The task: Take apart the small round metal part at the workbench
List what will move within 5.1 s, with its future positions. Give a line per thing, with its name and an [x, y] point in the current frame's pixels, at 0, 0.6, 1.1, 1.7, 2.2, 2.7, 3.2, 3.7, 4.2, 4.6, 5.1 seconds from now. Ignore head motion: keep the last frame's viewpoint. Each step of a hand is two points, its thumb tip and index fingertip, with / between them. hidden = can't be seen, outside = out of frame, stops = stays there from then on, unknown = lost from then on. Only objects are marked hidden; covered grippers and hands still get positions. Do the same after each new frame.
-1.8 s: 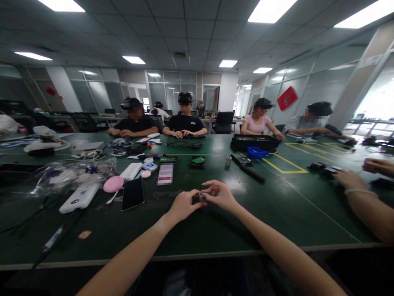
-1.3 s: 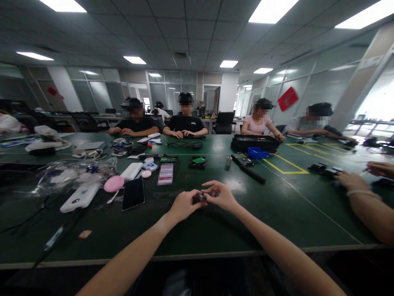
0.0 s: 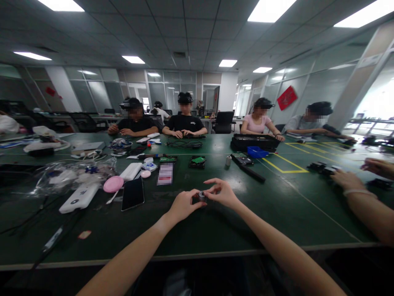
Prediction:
right hand: [205, 195]/[204, 184] [205, 194]/[205, 183] [205, 193]/[205, 182] [213, 199]/[210, 188] [218, 185]/[224, 195] [215, 189]/[220, 194] [214, 192]/[216, 193] [215, 203]/[210, 197] [210, 190]/[208, 190] [203, 192]/[200, 191] [201, 196]/[202, 194]

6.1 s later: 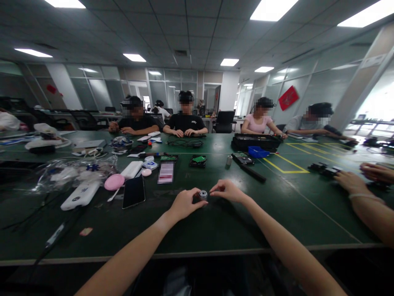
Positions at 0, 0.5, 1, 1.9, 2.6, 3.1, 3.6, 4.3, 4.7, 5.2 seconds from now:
left hand: [207, 203]/[203, 196] [207, 203]/[203, 195] [207, 204]/[202, 196] [207, 203]/[202, 196] [202, 199]/[207, 192] [200, 197]/[206, 191] [203, 199]/[207, 192] [205, 204]/[206, 193] stops
right hand: [211, 194]/[210, 192] [216, 202]/[213, 197] [212, 195]/[211, 194] [205, 191]/[202, 190] [204, 193]/[201, 192] [204, 193]/[201, 192] [204, 193]/[201, 192] [209, 188]/[206, 188] [214, 204]/[210, 199] [210, 191]/[209, 189]

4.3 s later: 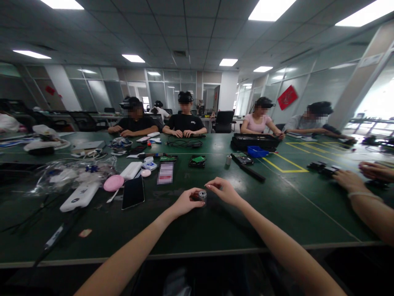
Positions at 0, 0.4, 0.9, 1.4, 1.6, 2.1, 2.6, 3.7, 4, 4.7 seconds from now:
right hand: [208, 188]/[206, 188] [213, 204]/[209, 200] [210, 191]/[208, 189] [204, 192]/[200, 191] [203, 192]/[200, 192] [203, 194]/[202, 193] [212, 194]/[210, 195] [206, 191]/[203, 190] stops

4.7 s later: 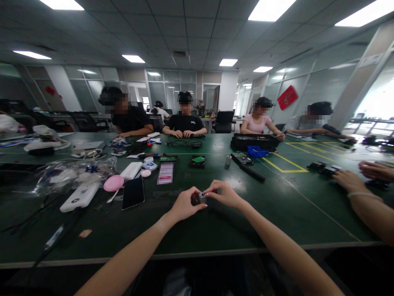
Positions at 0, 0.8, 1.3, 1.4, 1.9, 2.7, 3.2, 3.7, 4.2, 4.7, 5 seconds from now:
right hand: [206, 194]/[203, 193] [207, 198]/[206, 197] [206, 199]/[211, 198] [206, 199]/[211, 199] [208, 199]/[211, 199] [208, 199]/[211, 200] [208, 198]/[211, 199] [207, 199]/[209, 200] [213, 194]/[212, 193] [214, 204]/[212, 200] [211, 193]/[209, 192]

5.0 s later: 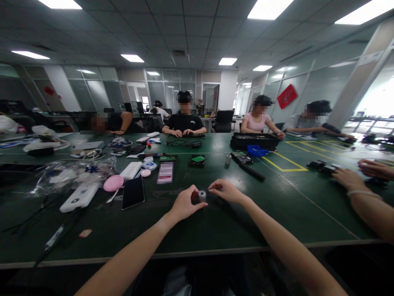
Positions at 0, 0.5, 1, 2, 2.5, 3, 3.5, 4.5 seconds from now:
right hand: [211, 192]/[209, 191] [204, 193]/[201, 191] [206, 191]/[201, 189] [206, 195]/[199, 191] [206, 195]/[200, 192] [205, 194]/[200, 193] stops

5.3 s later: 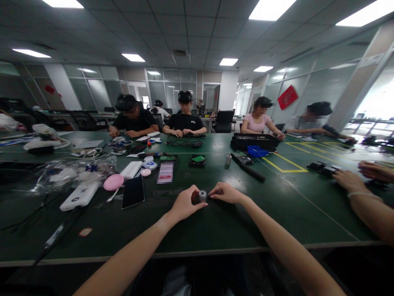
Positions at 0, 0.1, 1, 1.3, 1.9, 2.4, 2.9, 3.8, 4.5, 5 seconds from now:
right hand: [212, 197]/[209, 195] [211, 199]/[207, 192] [203, 192]/[201, 187] [203, 191]/[201, 186] [203, 194]/[201, 186] [202, 193]/[200, 186] [205, 193]/[201, 186] [206, 195]/[200, 187] [210, 194]/[206, 176] [214, 202]/[204, 181]

